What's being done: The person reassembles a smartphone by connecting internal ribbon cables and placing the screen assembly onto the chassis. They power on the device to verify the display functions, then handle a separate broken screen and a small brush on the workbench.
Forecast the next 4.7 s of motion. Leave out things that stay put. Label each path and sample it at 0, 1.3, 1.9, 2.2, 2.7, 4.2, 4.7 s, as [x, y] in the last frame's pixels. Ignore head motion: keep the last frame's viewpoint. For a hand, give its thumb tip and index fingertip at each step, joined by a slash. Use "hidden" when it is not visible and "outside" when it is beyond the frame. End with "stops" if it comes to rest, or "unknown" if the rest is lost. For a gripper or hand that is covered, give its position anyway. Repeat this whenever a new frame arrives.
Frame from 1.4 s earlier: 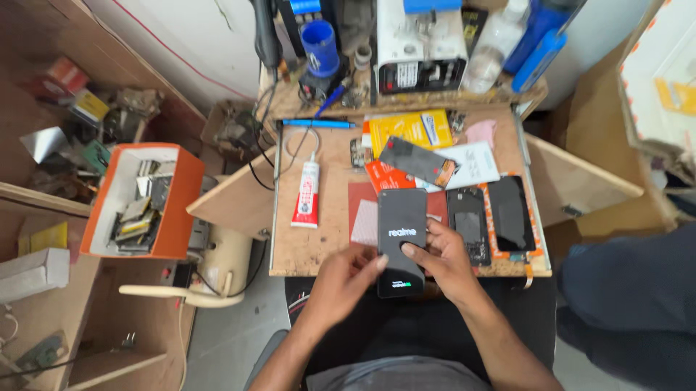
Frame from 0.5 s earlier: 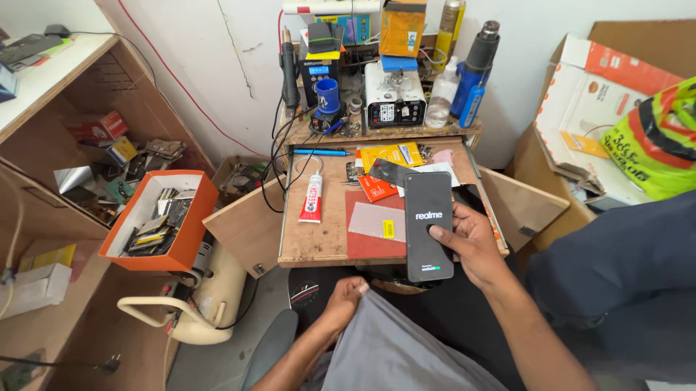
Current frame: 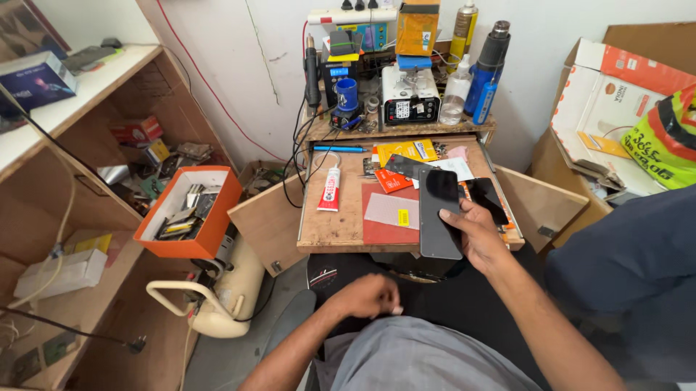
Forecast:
black realme smartphone: [440, 214] [395, 179] [389, 187] [365, 180] [354, 184] [349, 189] [353, 192]
left hand: [396, 312]/[389, 308] [384, 169]/[412, 167] [367, 165]/[409, 150] [340, 162]/[374, 142] [331, 163]/[361, 142] [339, 172]/[349, 150] [335, 172]/[360, 156]
right hand: [440, 213]/[437, 197] [412, 195]/[408, 178] [411, 207]/[407, 197] [415, 227]/[423, 204] [373, 271]/[374, 238] [378, 254]/[381, 235] [383, 254]/[386, 234]

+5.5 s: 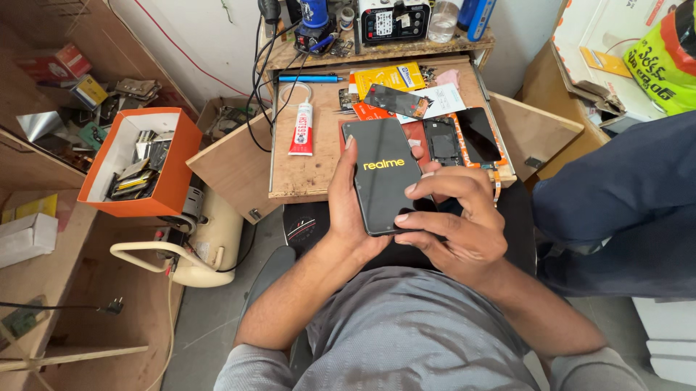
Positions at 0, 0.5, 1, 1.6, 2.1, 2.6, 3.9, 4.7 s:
black realme smartphone: [386, 174] [387, 175] [388, 176] [387, 175] [388, 176] [388, 177] [367, 158] [388, 159]
left hand: [347, 139]/[401, 134] [352, 141]/[401, 138] [352, 142]/[400, 136] [354, 143]/[402, 135] [353, 141]/[402, 132] [355, 141]/[404, 137] [339, 153]/[394, 98] [383, 151]/[412, 135]
right hand: [393, 240]/[402, 214] [392, 236]/[385, 223] [397, 242]/[393, 213] [391, 241]/[388, 222] [395, 237]/[412, 222] [393, 242]/[408, 227] [424, 191]/[409, 185] [396, 187]/[394, 167]

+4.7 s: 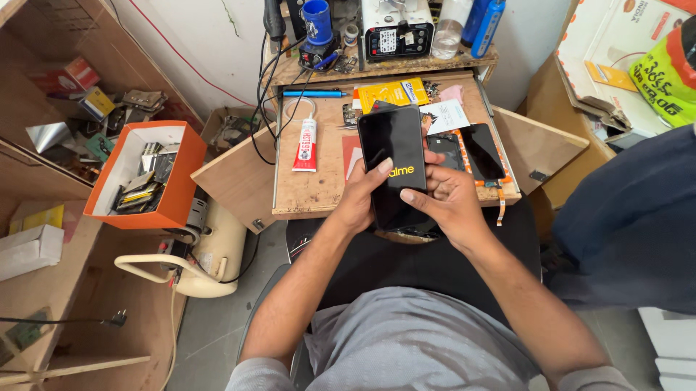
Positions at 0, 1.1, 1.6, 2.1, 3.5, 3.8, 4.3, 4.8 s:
black realme smartphone: [395, 166] [379, 162] [377, 162] [375, 180] [371, 185] stops
left hand: [390, 159]/[420, 143] [379, 152]/[391, 146] [380, 152]/[387, 145] [375, 167]/[386, 166] [372, 174]/[381, 172] stops
right hand: [402, 194]/[400, 174] [458, 159]/[456, 151] [469, 154]/[471, 144] [465, 151]/[466, 146] [490, 141]/[486, 140] stops

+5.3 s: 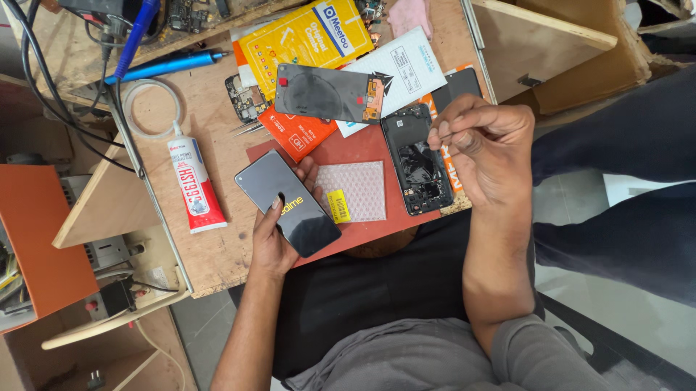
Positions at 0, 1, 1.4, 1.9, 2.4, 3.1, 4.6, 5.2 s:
black realme smartphone: [288, 204] [290, 204] [324, 205] [326, 199] [329, 203] stops
small black-handled brush: hidden hidden hidden hidden [212, 15] [212, 15] outside [156, 13]
tiny phone component: [445, 143] [456, 137] [459, 135] [451, 132] [459, 112] [347, 187] [249, 247] [234, 239]
left hand: [283, 198]/[297, 168] [292, 201]/[291, 189] [327, 213]/[324, 183] [334, 208]/[334, 173] [338, 206]/[330, 172] [337, 211]/[333, 187] [247, 259]/[232, 251] [230, 243]/[219, 238]
right hand: [460, 141]/[455, 130] [469, 134]/[469, 128] [473, 130]/[471, 122] [455, 120]/[453, 113] [467, 106]/[465, 104] [350, 191]/[350, 180] [226, 33]/[233, 7] [174, 35]/[184, 38]

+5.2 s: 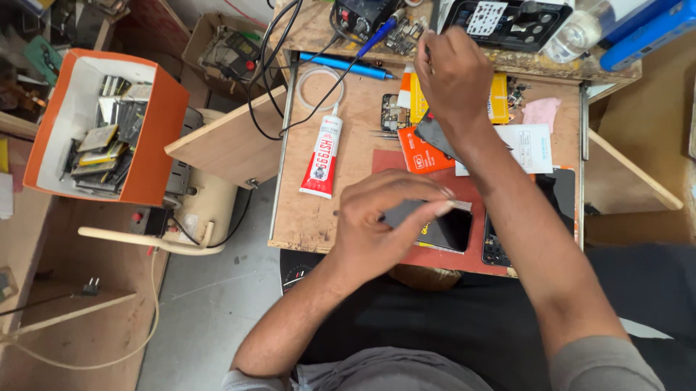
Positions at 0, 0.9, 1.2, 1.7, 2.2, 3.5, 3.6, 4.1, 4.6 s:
small black-handled brush: [434, 20] [452, 212] [539, 203] [532, 257] [529, 251] [537, 263] [530, 258] [531, 263] [540, 258]
tiny phone component: [452, 201] [476, 215] [484, 219] [501, 243] [503, 246] [511, 253] stops
left hand: [442, 203]/[442, 195] [469, 242]/[471, 239] [475, 224]/[479, 214] [487, 243]/[489, 233] [490, 249]/[492, 240] [502, 259]/[503, 249] [503, 258]/[502, 248] [501, 254]/[499, 243] [497, 257]/[497, 245]
right hand: [421, 38]/[428, 43] [464, 227]/[469, 180] [535, 230]/[552, 192] [523, 269]/[536, 249] [517, 264]/[533, 248] [526, 272]/[541, 256] [520, 270]/[535, 255] [523, 271]/[539, 256] [523, 271]/[541, 256]

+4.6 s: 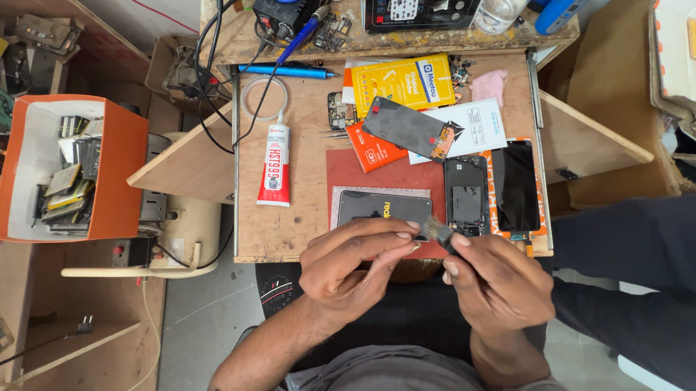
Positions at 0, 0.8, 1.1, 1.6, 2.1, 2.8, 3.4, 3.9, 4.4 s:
small black-handled brush: [448, 239] [444, 238] [446, 241] [440, 247] [441, 255] [487, 222] [474, 233] stops
tiny phone component: [420, 240] [420, 242] [421, 244] [422, 245] [423, 246] [425, 251] [439, 262] [439, 257] [436, 256]
left hand: [408, 244]/[402, 233] [411, 245]/[406, 235] [410, 245]/[407, 236] [413, 246]/[410, 238] [413, 247]/[410, 238] [407, 248]/[413, 242] [427, 261]/[429, 248] [429, 265]/[434, 253] [424, 265]/[436, 252]
right hand: [445, 254]/[458, 237] [446, 254]/[460, 239] [445, 256]/[459, 239] [443, 259]/[458, 242] [447, 262]/[461, 245] [460, 247]/[472, 230] [439, 259]/[459, 241] stops

